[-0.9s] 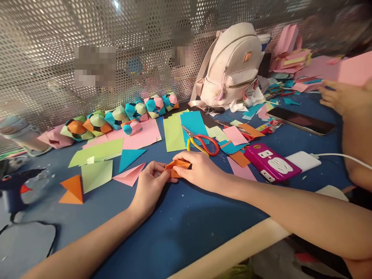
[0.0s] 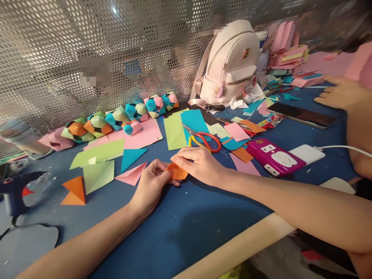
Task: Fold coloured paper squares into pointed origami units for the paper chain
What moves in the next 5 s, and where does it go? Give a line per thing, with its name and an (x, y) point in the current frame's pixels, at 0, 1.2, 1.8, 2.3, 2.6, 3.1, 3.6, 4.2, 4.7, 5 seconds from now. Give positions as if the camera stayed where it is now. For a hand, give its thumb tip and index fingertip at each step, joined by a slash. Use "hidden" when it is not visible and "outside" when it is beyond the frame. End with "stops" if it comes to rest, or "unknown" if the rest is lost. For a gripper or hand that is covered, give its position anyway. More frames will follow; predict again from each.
orange origami paper unit: (177, 172) (170, 166) (169, 164) (169, 166) (174, 168) (178, 175) (177, 174) (178, 172) stops
left hand: (176, 170)/(167, 175) (176, 167)/(171, 166) (175, 165)/(171, 163) (175, 165)/(170, 163) (180, 167)/(176, 167) (178, 166)/(183, 170) (171, 165)/(181, 164) (175, 164)/(180, 163) stops
right hand: (174, 158)/(173, 167) (176, 167)/(172, 158) (189, 130)/(191, 144) (174, 147)/(178, 150) (176, 159)/(177, 161) (186, 165)/(181, 172) (187, 167)/(182, 173) (182, 161)/(181, 164) (181, 164)/(184, 168) (182, 162)/(184, 168)

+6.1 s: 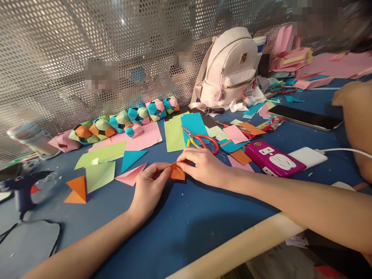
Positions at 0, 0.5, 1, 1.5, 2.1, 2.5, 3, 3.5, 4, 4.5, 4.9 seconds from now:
left hand: (172, 168)/(174, 169) (171, 165)/(170, 169) (171, 164)/(176, 163) (171, 165)/(174, 168) (171, 166)/(173, 169) (172, 166)/(173, 172) (173, 167)/(173, 172) (173, 167)/(174, 169) (171, 168)/(173, 170) (173, 172)/(177, 174) (174, 175)/(179, 175)
right hand: (179, 162)/(179, 167) (176, 163)/(179, 169) (178, 162)/(177, 169) (178, 164)/(184, 172) (178, 166)/(184, 174) (178, 166)/(185, 175) (179, 167)/(185, 175) (176, 168)/(182, 174) (179, 168)/(183, 174) (177, 173)/(177, 176) (179, 174)/(181, 175)

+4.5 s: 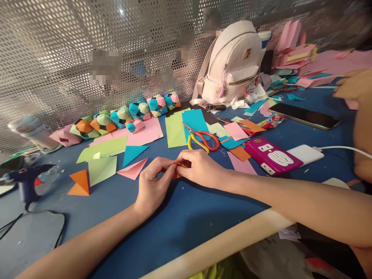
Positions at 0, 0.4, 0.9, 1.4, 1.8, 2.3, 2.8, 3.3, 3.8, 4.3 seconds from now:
left hand: (175, 166)/(178, 169) (176, 169)/(180, 170) (168, 161)/(166, 162) (173, 163)/(169, 163) (173, 161)/(172, 162) (176, 163)/(170, 164) (176, 163)/(173, 158) (174, 160)/(177, 162) (172, 158)/(174, 158) (178, 162)/(175, 163)
right hand: (178, 168)/(178, 170) (180, 169)/(182, 169) (177, 163)/(178, 162) (178, 158)/(178, 163) (176, 161)/(177, 162) (177, 159)/(179, 165) (179, 161)/(187, 166) (178, 159)/(177, 163) (177, 158)/(177, 161) (178, 160)/(185, 164)

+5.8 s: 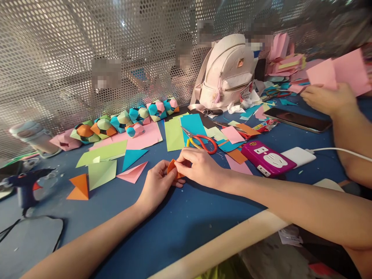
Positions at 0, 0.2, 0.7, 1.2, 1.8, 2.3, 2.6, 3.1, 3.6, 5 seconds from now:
orange origami paper unit: (174, 169) (173, 169) (170, 167) (172, 168) (171, 167) (171, 168) (170, 167) (174, 171) (175, 174) (174, 180)
left hand: (182, 167)/(178, 171) (179, 165)/(176, 170) (175, 164)/(172, 167) (177, 164)/(176, 165) (171, 162)/(172, 162) (174, 165)/(170, 165) (174, 164)/(168, 165) (171, 162)/(175, 163) (175, 164)/(177, 166) (172, 169)/(172, 174)
right hand: (177, 161)/(185, 168) (175, 162)/(181, 168) (179, 164)/(184, 170) (178, 163)/(181, 171) (178, 163)/(181, 169) (176, 164)/(176, 165) (176, 162)/(179, 166) (177, 162)/(180, 167) (176, 164)/(180, 168) (175, 170)/(181, 174)

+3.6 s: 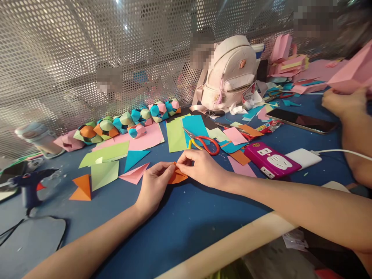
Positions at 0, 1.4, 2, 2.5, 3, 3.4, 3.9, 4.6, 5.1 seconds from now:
left hand: (177, 165)/(179, 167) (174, 170)/(173, 175) (180, 168)/(178, 167) (181, 167)/(176, 166) (181, 168)/(178, 171) (180, 166)/(179, 168) (179, 165)/(179, 168) (176, 162)/(177, 168) (176, 164)/(176, 171)

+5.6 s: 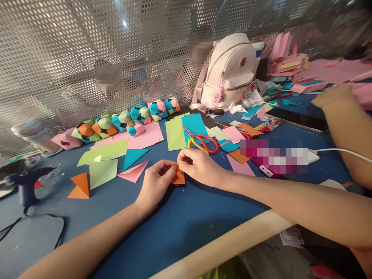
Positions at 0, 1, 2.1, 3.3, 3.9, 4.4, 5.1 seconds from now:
orange origami paper unit: (178, 176) (174, 171) (177, 175) (175, 168) (175, 168) (175, 171) (178, 174)
left hand: (179, 166)/(179, 168) (172, 162)/(174, 166) (174, 164)/(175, 169) (175, 165)/(172, 160) (174, 163)/(175, 163) (172, 161)/(177, 163) (177, 165)/(177, 163)

